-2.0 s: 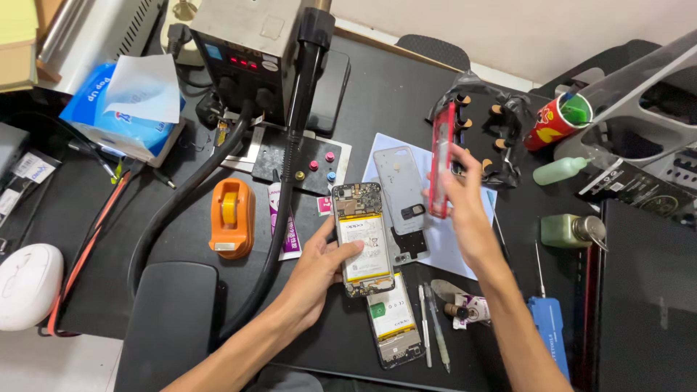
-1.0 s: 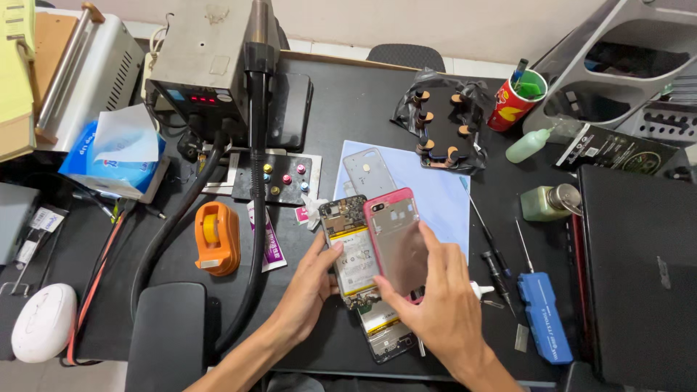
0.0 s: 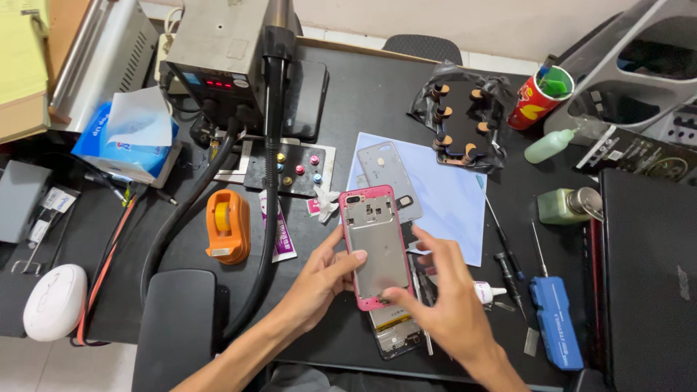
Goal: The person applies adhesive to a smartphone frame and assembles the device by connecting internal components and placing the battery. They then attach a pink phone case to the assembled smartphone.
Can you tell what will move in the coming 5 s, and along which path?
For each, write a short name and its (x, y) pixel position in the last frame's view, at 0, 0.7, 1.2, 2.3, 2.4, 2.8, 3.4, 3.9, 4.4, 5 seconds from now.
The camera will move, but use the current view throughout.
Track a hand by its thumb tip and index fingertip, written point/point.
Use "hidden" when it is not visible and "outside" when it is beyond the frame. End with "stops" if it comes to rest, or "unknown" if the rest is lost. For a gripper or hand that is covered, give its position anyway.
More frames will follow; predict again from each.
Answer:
opened smartphone with white battery and black screen: hidden hidden hidden (363, 225) (364, 224) (360, 224) (368, 230) (370, 238) (376, 250) (381, 253)
pink phone housing frame: (376, 246) (371, 240) (370, 240) (466, 213) stops
small black speaker module: (404, 201) (404, 201) (404, 201) (400, 203) (397, 200) (393, 227) (387, 275) (382, 281) (386, 292) (386, 297)
left hand: (362, 255)/(365, 219) (354, 247)/(355, 210) (361, 252)/(349, 208) (361, 274)/(356, 209) (361, 275)/(357, 208) (360, 276)/(352, 207) (367, 284)/(359, 210) (363, 285)/(360, 216) (370, 290)/(376, 228) (369, 294)/(382, 234)
right hand: (386, 293)/(417, 228) (383, 317)/(401, 253) (365, 310)/(400, 247) (408, 212)/(407, 192) (401, 205)/(400, 189) (427, 241)/(426, 227) (408, 288)/(403, 276) (405, 292)/(399, 278) (407, 306)/(411, 296) (412, 301)/(407, 293)

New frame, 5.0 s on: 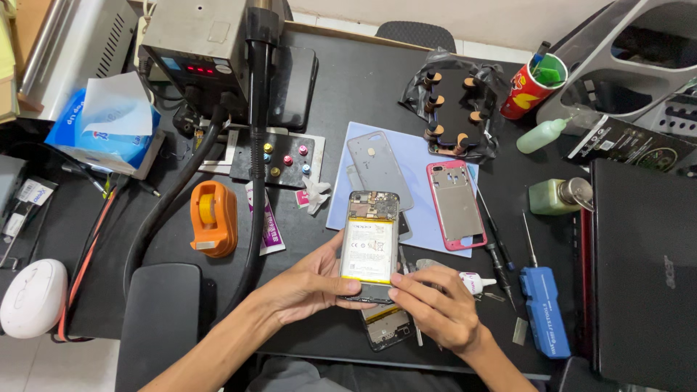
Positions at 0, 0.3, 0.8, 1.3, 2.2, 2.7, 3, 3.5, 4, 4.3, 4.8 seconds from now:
opened smartphone with white battery and black screen: (369, 247) (362, 235) (371, 243) (366, 238) (371, 246) (370, 245) (372, 247) (371, 246) (368, 243) (367, 242) (364, 235)
left hand: (357, 290)/(371, 227) (362, 280)/(355, 215) (363, 300)/(362, 222) (352, 286)/(355, 218) (356, 296)/(359, 222) (357, 291)/(361, 224) (356, 292)/(362, 225) (357, 295)/(365, 225) (363, 294)/(359, 223) (367, 300)/(359, 220) (367, 295)/(348, 215)
right hand: (401, 296)/(396, 288) (390, 300)/(396, 271) (388, 293)/(391, 277) (396, 290)/(400, 281) (389, 298)/(398, 290) (391, 299)/(396, 291) (388, 305)/(399, 295) (384, 301)/(390, 292) (397, 302)/(388, 289) (399, 288)/(411, 255) (440, 238)/(480, 201)

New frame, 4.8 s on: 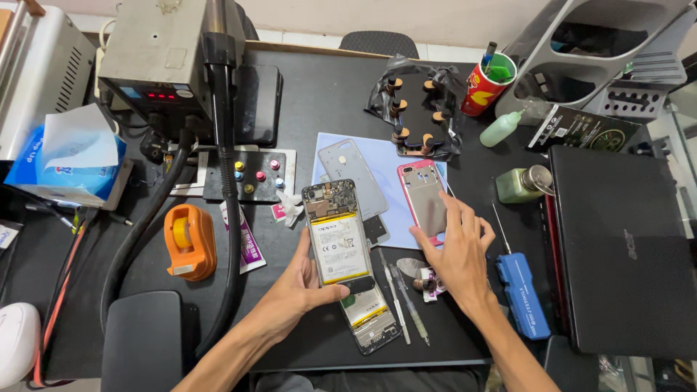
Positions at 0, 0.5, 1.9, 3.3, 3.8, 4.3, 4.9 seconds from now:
opened smartphone with white battery and black screen: (338, 238) (338, 238) hidden (387, 265) (389, 263) (391, 239) (378, 259)
pink phone housing frame: (426, 200) (403, 213) (343, 250) (393, 237) (395, 240) (390, 229) (380, 250)
left hand: (346, 295)/(321, 220) (335, 256)/(328, 220) (328, 260)/(340, 229) (389, 252)/(393, 230) (392, 257)/(400, 235) (365, 251)/(367, 241) (372, 263)/(357, 261)
right hand: (412, 233)/(445, 194) (392, 247)/(421, 208) (378, 283)/(368, 271) (407, 256)/(412, 225) (413, 254)/(411, 238) (413, 240)/(423, 211) (399, 258)/(390, 244)

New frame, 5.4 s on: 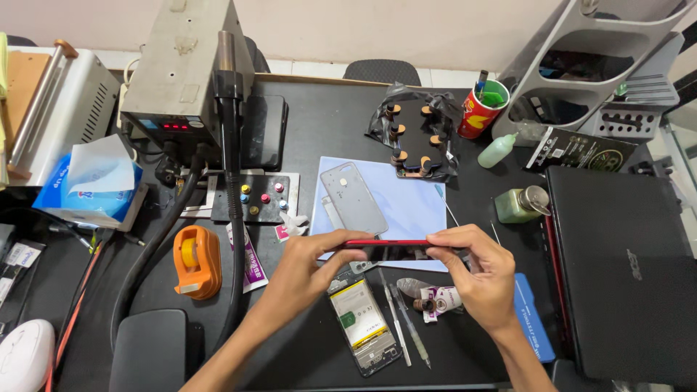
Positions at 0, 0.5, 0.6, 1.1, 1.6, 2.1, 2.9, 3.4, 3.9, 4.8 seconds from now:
opened smartphone with white battery and black screen: (390, 254) (385, 271) (383, 274) (388, 276) (350, 264) (377, 269) (390, 270) (386, 271) (378, 273) (375, 256)
pink phone housing frame: (389, 243) (385, 262) (384, 267) (391, 269) (363, 214) (383, 241) (391, 252) (385, 253) (373, 251) (375, 241)
left hand: (360, 256)/(366, 240) (380, 286)/(377, 242) (379, 284)/(383, 247) (371, 277)/(379, 257) (350, 255)/(349, 236) (359, 273)/(368, 239) (370, 265)/(378, 248) (369, 264)/(378, 250) (364, 263)/(376, 251) (347, 252)/(356, 238)
right hand: (435, 251)/(433, 238) (420, 270)/(421, 256) (409, 279)/(410, 263) (399, 282)/(398, 262) (408, 347)/(428, 296) (413, 372)/(430, 325) (409, 362)/(421, 320) (403, 285)/(413, 249) (391, 267)/(390, 248) (405, 264)/(408, 231)

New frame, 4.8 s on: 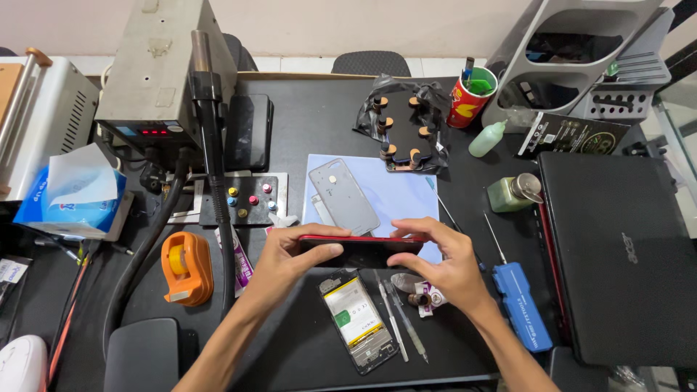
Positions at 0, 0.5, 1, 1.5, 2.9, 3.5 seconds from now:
opened smartphone with white battery and black screen: (364, 254) (355, 253) (360, 245) (373, 281) (341, 252) (341, 257)
pink phone housing frame: (364, 238) (355, 241) (356, 227) (375, 275) (353, 246) (348, 246)
left hand: (335, 251)/(344, 236) (329, 251)/(338, 237) (333, 251)/(341, 232) (357, 288)/(380, 268) (323, 245)/(331, 222) (344, 240)/(347, 215)
right hand: (395, 260)/(396, 227) (400, 253)/(403, 241) (396, 257)/(395, 241) (388, 289)/(392, 257) (370, 291)/(381, 279) (376, 299)/(373, 270)

